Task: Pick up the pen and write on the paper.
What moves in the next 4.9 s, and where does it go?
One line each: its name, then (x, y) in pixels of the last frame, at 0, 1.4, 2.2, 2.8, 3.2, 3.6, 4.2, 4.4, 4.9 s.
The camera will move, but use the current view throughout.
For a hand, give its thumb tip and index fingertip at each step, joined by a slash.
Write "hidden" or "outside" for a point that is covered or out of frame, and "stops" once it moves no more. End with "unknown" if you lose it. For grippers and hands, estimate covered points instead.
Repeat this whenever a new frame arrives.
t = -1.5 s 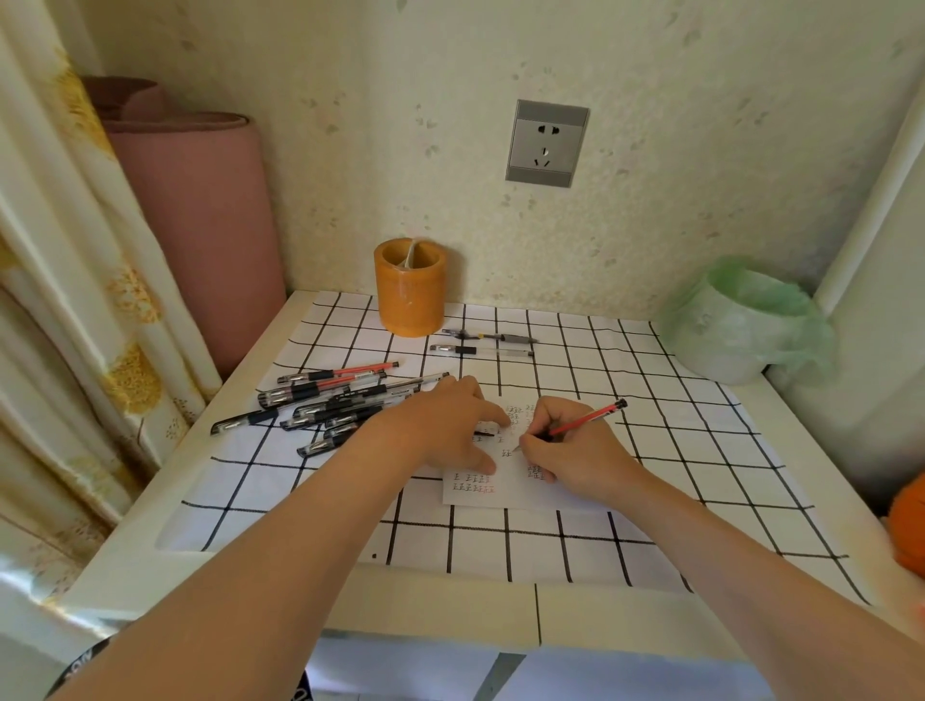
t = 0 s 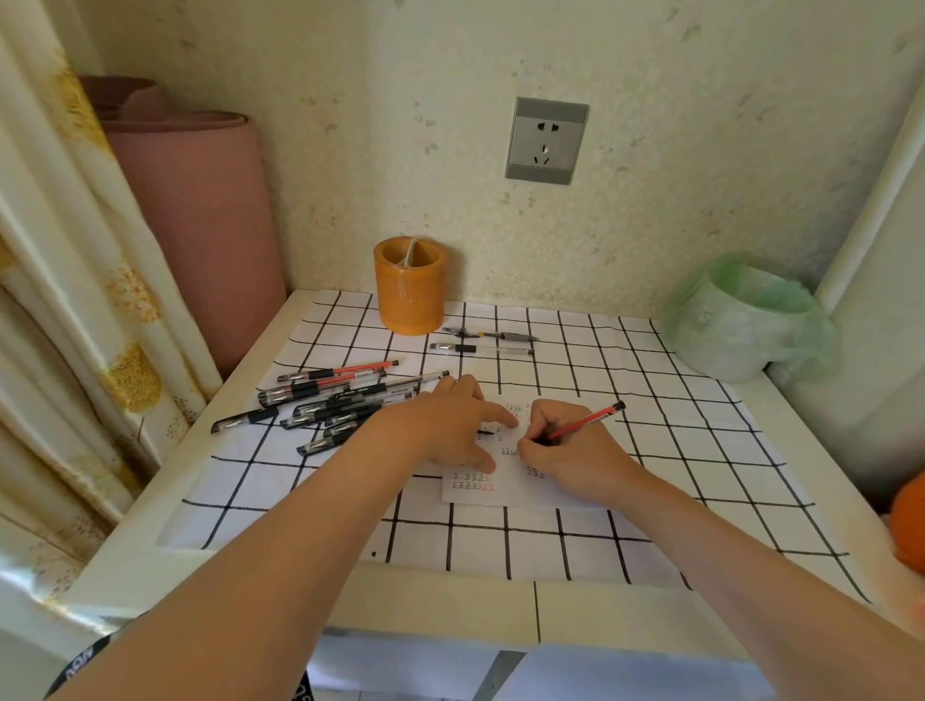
red gel pen: (581, 422) (528, 404) (561, 415) (501, 374) (492, 355) (479, 353) (492, 357) stops
black gel pen with clear barrel: (397, 383) (397, 383) (397, 383) (397, 383) (397, 383) (397, 383) (433, 367) (470, 380) (513, 410)
clear pen cap with black clip: (484, 432) (474, 393) (505, 418) (476, 374) (462, 352) (452, 351) stops
clear pen cap with black clip: hidden hidden hidden hidden hidden hidden (407, 367) (439, 379) (479, 403)
left hand: (496, 463)/(520, 411) (469, 399)/(478, 396) (520, 409)/(510, 413) (395, 393)/(399, 377) (362, 382)/(387, 370) (374, 370)/(389, 368) (407, 368)/(413, 357) (440, 382)/(443, 382) (490, 410)/(487, 405)
right hand: (522, 446)/(540, 451) (528, 404)/(516, 398) (489, 428)/(517, 438) (462, 363)/(502, 393) (493, 355)/(472, 345) (478, 352)/(457, 337) (453, 371)/(444, 366) (489, 381)/(474, 388) (499, 411)/(504, 424)

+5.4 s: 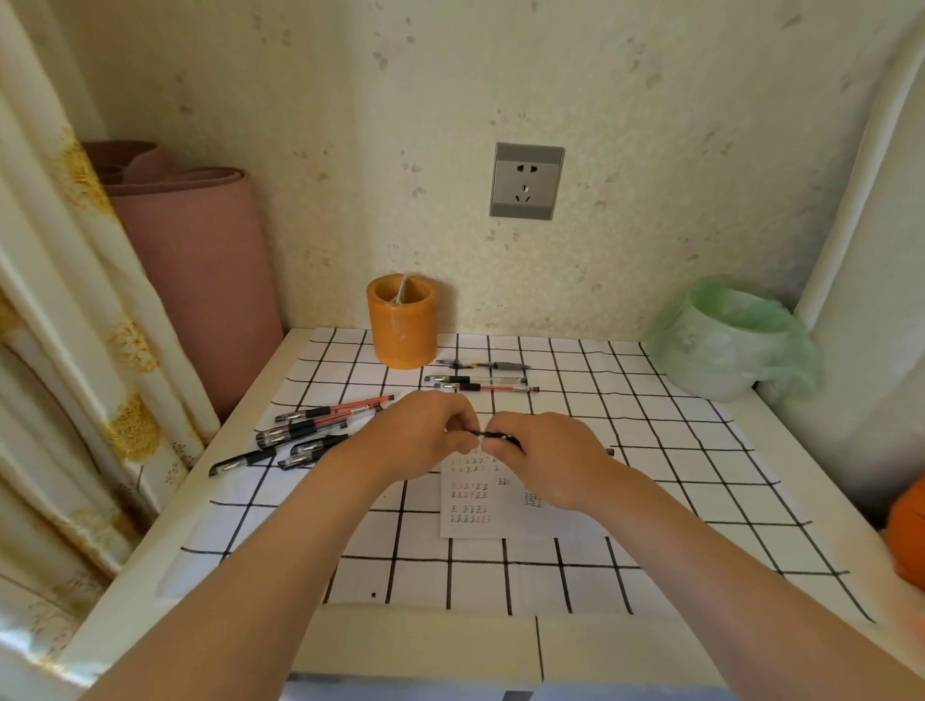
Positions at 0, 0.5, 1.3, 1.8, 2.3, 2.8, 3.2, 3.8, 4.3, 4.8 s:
black gel pen with clear barrel: (509, 438) (509, 438) (562, 438) (564, 451) (563, 451) (564, 454) (564, 456) (575, 434) (549, 429) (521, 414)
clear pen cap with black clip: (468, 432) (472, 457) (479, 461) (485, 462) (484, 461) (484, 460) (484, 460) (483, 456) (473, 397) (469, 408)
left hand: (476, 440)/(477, 436) (459, 457)/(466, 450) (480, 469)/(475, 456) (487, 472)/(488, 457) (488, 470)/(484, 457) (488, 469)/(485, 456) (488, 470)/(485, 456) (486, 465)/(484, 454) (472, 408)/(476, 394) (476, 417)/(476, 405)
right hand: (482, 436)/(485, 435) (540, 445)/(513, 424) (522, 470)/(526, 464) (510, 476)/(528, 477) (509, 477)/(527, 477) (509, 480)/(525, 483) (508, 481)/(521, 485) (518, 443)/(526, 447) (537, 396)/(538, 372) (514, 416)/(502, 411)

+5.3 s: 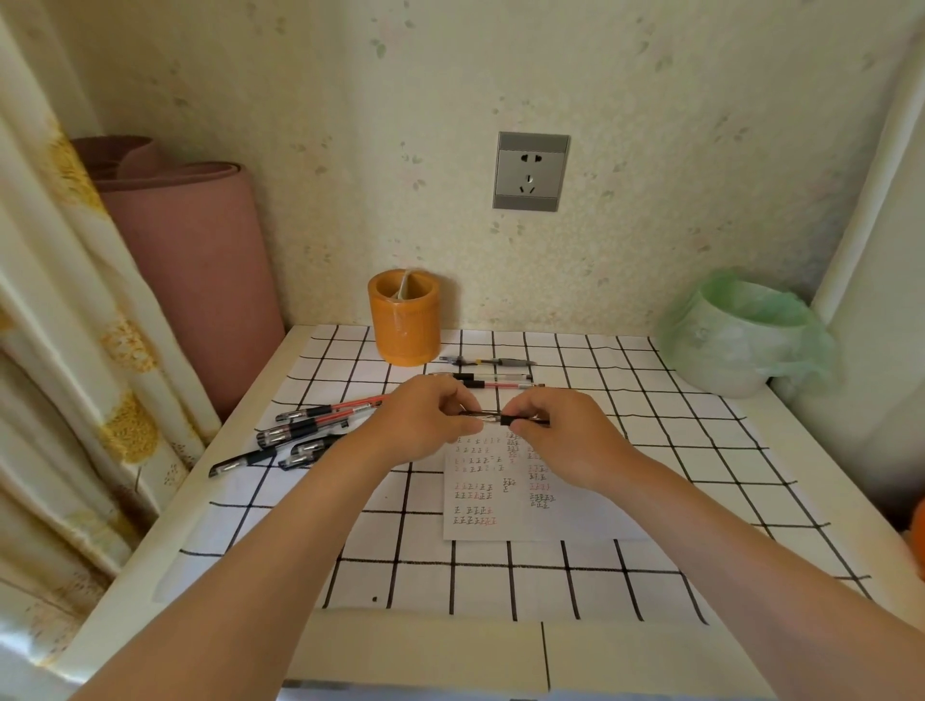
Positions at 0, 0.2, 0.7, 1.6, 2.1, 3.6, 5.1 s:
red gel pen: (494, 384) (494, 384) (494, 384) (483, 383) (558, 345) (549, 380) (549, 380)
black gel pen with clear barrel: (520, 419) (517, 423) (522, 410) (478, 385) stops
red gel pen: hidden hidden (402, 445) hidden hidden (384, 446) (490, 446)
clear pen cap with black clip: hidden hidden hidden hidden (535, 324) (542, 353) (542, 353)
clear pen cap with black clip: (480, 415) (488, 419) hidden hidden hidden (439, 383) (439, 383)
left hand: (483, 423)/(479, 412) (497, 417)/(483, 418) (415, 399)/(418, 389) (444, 409)/(452, 371) (469, 389)/(484, 342) (359, 450)/(365, 444) (459, 447)/(459, 445)
right hand: (514, 421)/(500, 414) (508, 424)/(489, 419) (457, 399)/(503, 423) (500, 381)/(491, 383) (571, 348)/(562, 347) (392, 441)/(379, 440) (464, 447)/(473, 459)

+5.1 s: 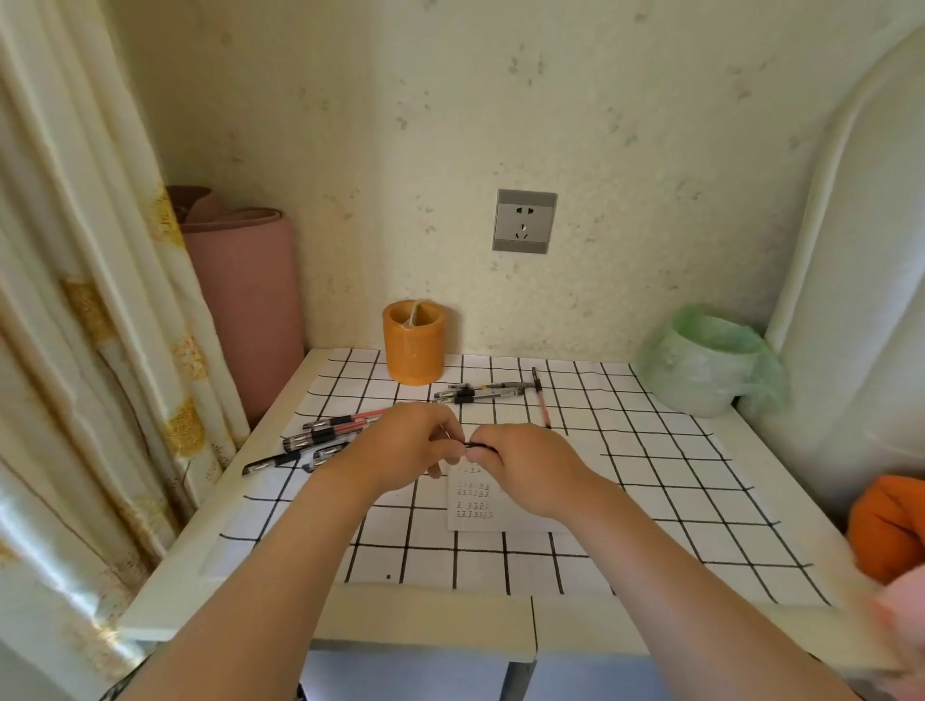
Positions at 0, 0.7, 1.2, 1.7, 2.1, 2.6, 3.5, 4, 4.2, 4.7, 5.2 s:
red gel pen: (488, 449) (516, 447) (544, 436) (561, 458) (557, 459) (557, 462) (560, 462) (563, 456) (568, 438) (541, 443) (530, 429)
clear pen cap with black clip: (460, 442) (477, 438) (479, 470) (487, 470) (487, 471) (487, 471) (487, 471) (487, 472) (486, 472) (480, 440) (483, 433)
left hand: (463, 447)/(463, 446) (469, 437)/(470, 436) (474, 474)/(475, 465) (491, 485)/(490, 465) (490, 484)/(491, 463) (491, 485)/(491, 464) (491, 485)/(491, 463) (491, 484)/(492, 464) (483, 480)/(488, 466) (471, 429)/(481, 434) (475, 423)/(480, 426)
right hand: (467, 447)/(475, 459) (502, 441)/(491, 424) (513, 443)/(501, 433) (519, 478)/(524, 478) (513, 478)/(526, 480) (514, 482)/(530, 481) (514, 486)/(527, 488) (516, 477)/(528, 477) (526, 441)/(524, 438) (541, 405)/(521, 398) (525, 429)/(511, 423)

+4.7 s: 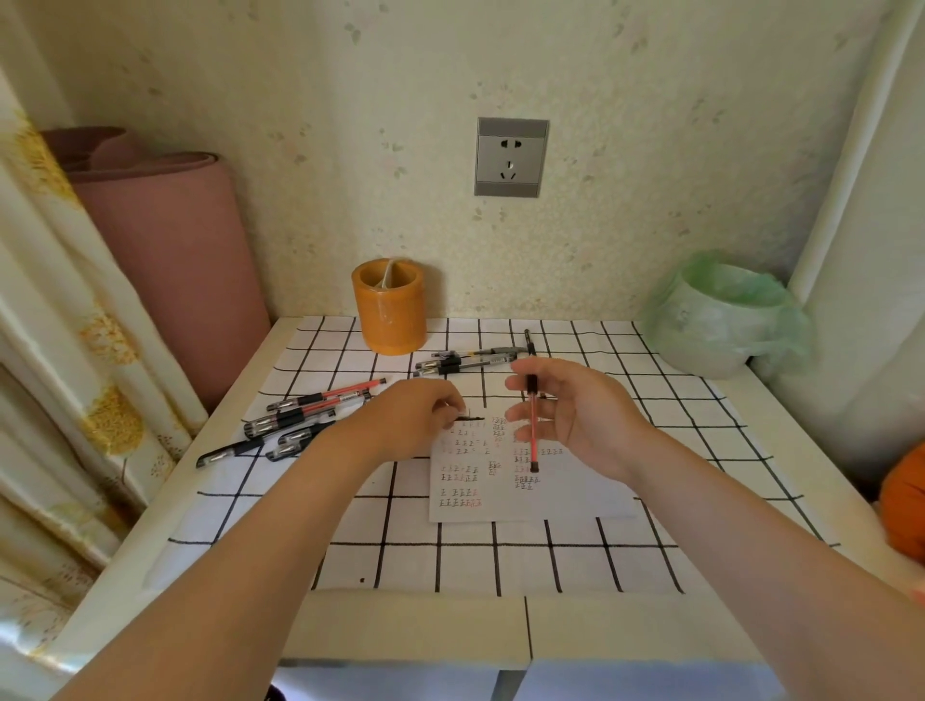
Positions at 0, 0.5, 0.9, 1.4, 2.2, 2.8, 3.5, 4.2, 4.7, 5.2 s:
red gel pen: (533, 421) (521, 404) (514, 410) (510, 409) (548, 343) (551, 362) stops
black gel pen with clear barrel: (305, 477) (305, 477) (305, 477) (305, 477) (305, 477) (305, 477) (305, 477) (319, 435) (432, 431) (482, 423)
clear pen cap with black clip: (465, 418) (468, 410) (483, 408) (485, 399) (513, 321) (539, 338) stops
clear pen cap with black clip: (293, 489) (293, 489) (293, 489) (293, 489) (293, 489) (293, 489) (293, 489) (316, 440) (421, 421) (457, 420)
left hand: (454, 406)/(466, 410) (458, 399)/(465, 402) (479, 396)/(481, 400) (478, 382)/(494, 395) (478, 421)/(468, 359) (489, 448)/(486, 399) (361, 429)/(365, 415) (339, 445)/(333, 437) (432, 415)/(429, 415) (467, 425)/(468, 418)
right hand: (533, 377)/(510, 369) (516, 403)/(500, 397) (492, 410)/(487, 409) (465, 395)/(518, 434) (575, 356)/(558, 352) (557, 379)/(563, 399) (408, 419)/(392, 415) (390, 415)/(384, 412) (435, 423)/(437, 428) (469, 419)/(475, 431)

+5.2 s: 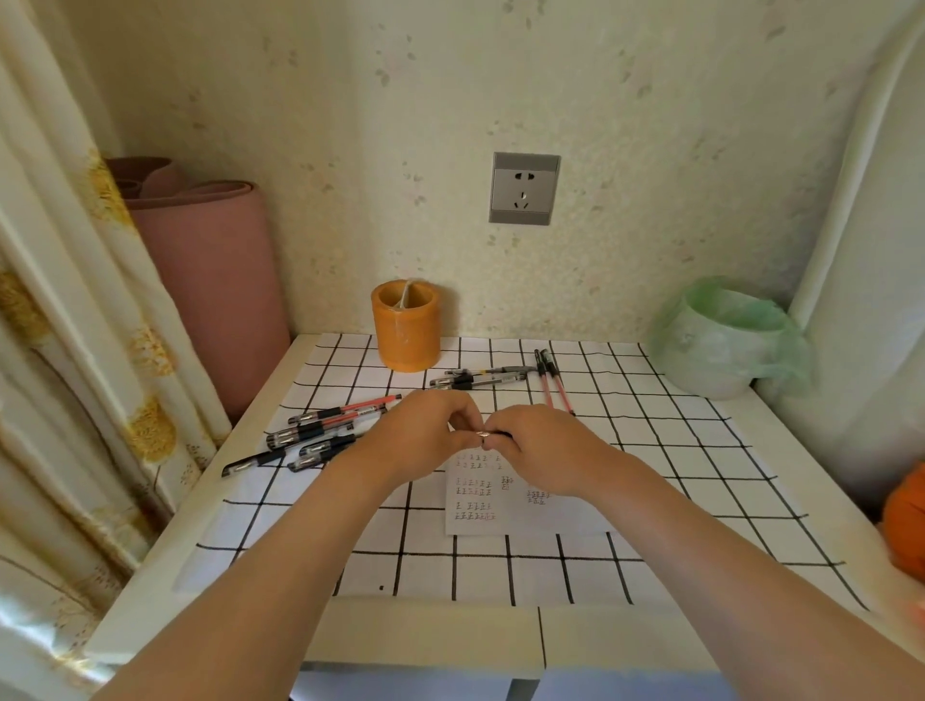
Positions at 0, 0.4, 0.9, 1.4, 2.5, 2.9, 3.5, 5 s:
black gel pen with clear barrel: (503, 435) (517, 432) (543, 427) (581, 443) (572, 462) (572, 458) (570, 458) (568, 418)
clear pen cap with black clip: (474, 434) (469, 430) (479, 455) (480, 467) (482, 473) (482, 472) (483, 471) (504, 432)
left hand: (482, 439)/(483, 433) (477, 433)/(477, 428) (465, 450)/(469, 442) (483, 481)/(491, 461) (487, 484)/(491, 462) (487, 483)/(491, 462) (486, 483)/(490, 462) (492, 422)/(501, 441)
right hand: (484, 434)/(489, 446) (481, 428)/(481, 426) (536, 443)/(510, 410) (530, 470)/(531, 467) (519, 482)/(534, 484) (520, 480)/(534, 481) (521, 485)/(535, 484) (528, 416)/(521, 425)

